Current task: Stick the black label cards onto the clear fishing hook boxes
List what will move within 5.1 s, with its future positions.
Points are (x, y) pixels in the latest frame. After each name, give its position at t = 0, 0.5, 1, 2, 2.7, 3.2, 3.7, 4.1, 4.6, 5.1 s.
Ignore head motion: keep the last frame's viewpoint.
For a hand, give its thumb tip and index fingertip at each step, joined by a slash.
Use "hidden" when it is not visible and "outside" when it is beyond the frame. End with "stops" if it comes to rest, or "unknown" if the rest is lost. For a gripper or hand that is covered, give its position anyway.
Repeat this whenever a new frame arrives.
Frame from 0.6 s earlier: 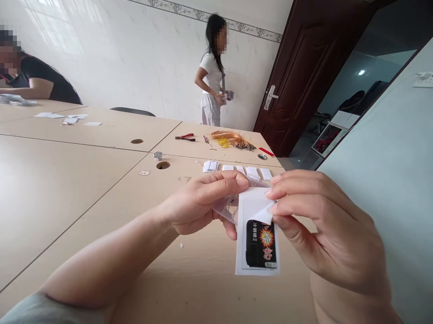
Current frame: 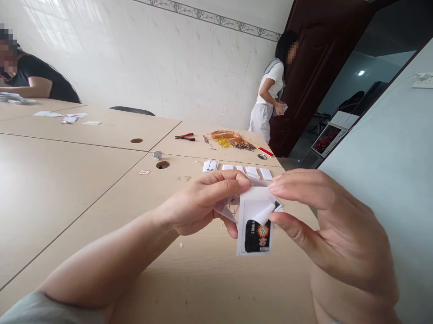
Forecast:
clear plastic fishing hook box: (233, 206) (234, 206) (235, 206) (234, 204) (232, 200) (230, 198) (232, 204) (249, 201) (256, 205) (251, 203)
black printed label sticker: (258, 234) (262, 235) (266, 240) (273, 238) (273, 235) (265, 224) (268, 232) hidden (380, 283) (339, 266)
white label backing sheet: (254, 217) (258, 218) (261, 221) (267, 221) (264, 217) (259, 209) (260, 214) (371, 273) (341, 280) (315, 286)
left hand: (257, 179)/(256, 198) (256, 180)/(257, 200) (256, 179)/(250, 201) (256, 178)/(256, 196) (253, 174)/(252, 193) (248, 171)/(250, 190) (257, 176)/(250, 198) (254, 205)/(250, 148) (256, 212)/(258, 186) (257, 205)/(254, 187)
right hand: (273, 211)/(272, 200) (282, 203)/(278, 209) (285, 206)/(281, 213) (294, 210)/(287, 214) (301, 220)/(292, 225) (301, 223)/(298, 214) (281, 209)/(275, 214) unknown

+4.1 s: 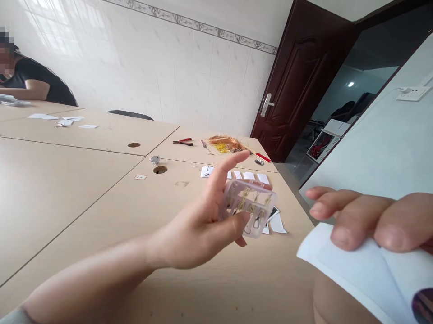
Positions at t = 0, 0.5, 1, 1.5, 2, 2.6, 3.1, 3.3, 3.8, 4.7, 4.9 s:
black printed label sticker: hidden (370, 284) (334, 269) (273, 244) (272, 242) (269, 244) (269, 244) (269, 244) (267, 242) stops
white label backing sheet: (362, 274) (336, 282) (313, 289) (255, 271) (255, 274) (250, 271) (251, 272) (250, 272) (249, 270) stops
left hand: (254, 211)/(249, 156) (256, 218)/(258, 192) (256, 211)/(253, 193) (260, 215)/(279, 195) (249, 219)/(272, 188) (263, 216)/(277, 196) (265, 216)/(278, 196) (265, 213)/(278, 193) (264, 210)/(279, 197) (264, 210)/(278, 198) (265, 211)/(276, 199)

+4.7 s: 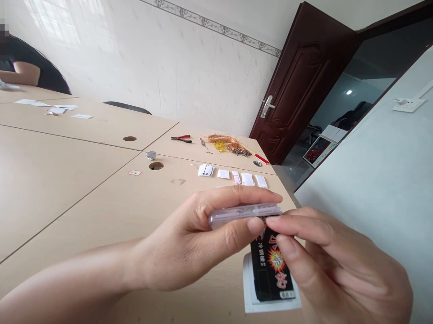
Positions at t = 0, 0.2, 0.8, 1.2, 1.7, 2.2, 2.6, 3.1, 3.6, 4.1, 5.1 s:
clear plastic fishing hook box: (244, 214) (244, 214) (244, 214) (243, 212) (242, 213) (242, 216) (243, 213) (243, 213) (242, 212) (242, 212) (234, 217)
black printed label sticker: (273, 259) (271, 256) (269, 255) (266, 257) (265, 253) (272, 257) (269, 253) (268, 251) (267, 250) (266, 249) (249, 219)
white label backing sheet: (250, 286) (249, 283) (247, 279) (243, 283) (241, 276) (254, 288) (249, 282) (248, 279) (246, 277) (245, 275) (269, 226)
left hand: (270, 220)/(285, 206) (271, 221)/(283, 208) (266, 225)/(280, 204) (271, 217)/(288, 206) (267, 219)/(281, 204) (275, 239)/(281, 204) (271, 228)/(279, 204) (271, 225)/(280, 206) (270, 217)/(280, 204) (268, 219)/(279, 207) (250, 185)/(263, 177)
right hand: (276, 237)/(271, 231) (273, 232)/(268, 226) (272, 233)/(269, 229) (275, 240)/(273, 241) (273, 229)/(268, 227) (277, 237)/(270, 233) (275, 234)/(269, 230) (273, 232)/(267, 233) (272, 230)/(265, 233) (273, 225)/(265, 224) (264, 223)/(272, 210)

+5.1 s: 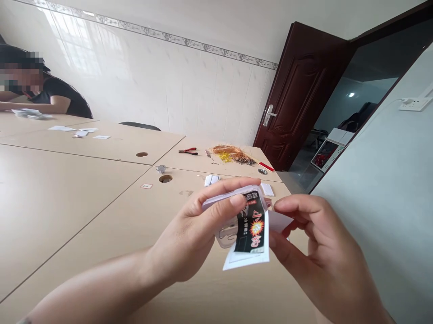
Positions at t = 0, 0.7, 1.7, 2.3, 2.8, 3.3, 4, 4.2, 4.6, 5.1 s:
clear plastic fishing hook box: hidden hidden (289, 224) (286, 223) (283, 224) (282, 226) (279, 222) (279, 221) (279, 219) (281, 215)
black printed label sticker: hidden hidden (294, 221) (289, 218) (286, 216) (288, 218) (284, 214) (282, 212) stops
white label backing sheet: (271, 229) (292, 252) (292, 250) (292, 249) (293, 249) (294, 249) (295, 246) (294, 247) (296, 246) (318, 223)
left hand: (249, 192)/(261, 184) (290, 256)/(292, 223) (290, 248)/(294, 237) (285, 244)/(285, 238) (286, 245)/(285, 238) (289, 250)/(282, 239) (285, 245)/(275, 233) (285, 243)/(274, 229) (282, 239)/(272, 228) (281, 228)/(268, 220)
right hand: (266, 227)/(272, 214) (286, 241)/(281, 225) (297, 249)/(307, 241) (298, 247)/(310, 239) (302, 246)/(313, 231) (300, 244)/(311, 228) (302, 241)/(315, 225) (302, 241)/(315, 227) (308, 238)/(323, 226) (328, 218)/(332, 213)

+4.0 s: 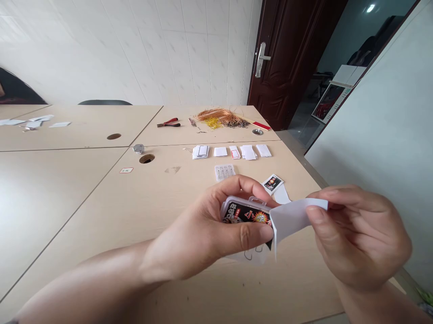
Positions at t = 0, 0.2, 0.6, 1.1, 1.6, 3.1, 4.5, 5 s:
clear plastic fishing hook box: (246, 229) (244, 229) (242, 226) (240, 221) (244, 226) (241, 216) (141, 179) (138, 179)
black printed label sticker: (249, 217) (247, 215) (244, 211) (242, 205) (249, 213) (244, 201) (140, 174) (137, 174)
white label backing sheet: (294, 219) (292, 219) (295, 217) (324, 183) (321, 265) (315, 271) (254, 214) (273, 198)
left hand: (278, 225)/(265, 207) (278, 221)/(263, 203) (275, 217)/(260, 203) (271, 203)/(251, 195) (261, 178)/(258, 193) (230, 150)/(252, 183) (150, 173)/(151, 165) (241, 187)/(248, 192)
right hand: (303, 208)/(326, 191) (303, 208)/(325, 193) (310, 203)/(337, 190) (340, 174)/(348, 167) (299, 214)/(294, 212) (287, 219)/(279, 219) (253, 197)/(249, 187) (260, 194)/(261, 198)

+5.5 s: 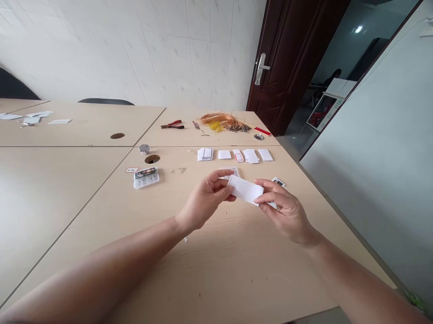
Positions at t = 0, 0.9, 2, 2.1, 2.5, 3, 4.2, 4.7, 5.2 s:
stack of white backing sheets: (250, 156) (250, 156) (250, 156) (250, 156) (251, 159) (249, 157) (238, 202) stops
left hand: (237, 187)/(234, 175) (248, 212)/(238, 205) (245, 209)/(241, 206) (245, 210)/(241, 207) (245, 212)/(241, 208) (245, 205)/(240, 203) (234, 204)/(234, 197) stops
right hand: (258, 202)/(251, 207) (248, 182)/(247, 180) unknown

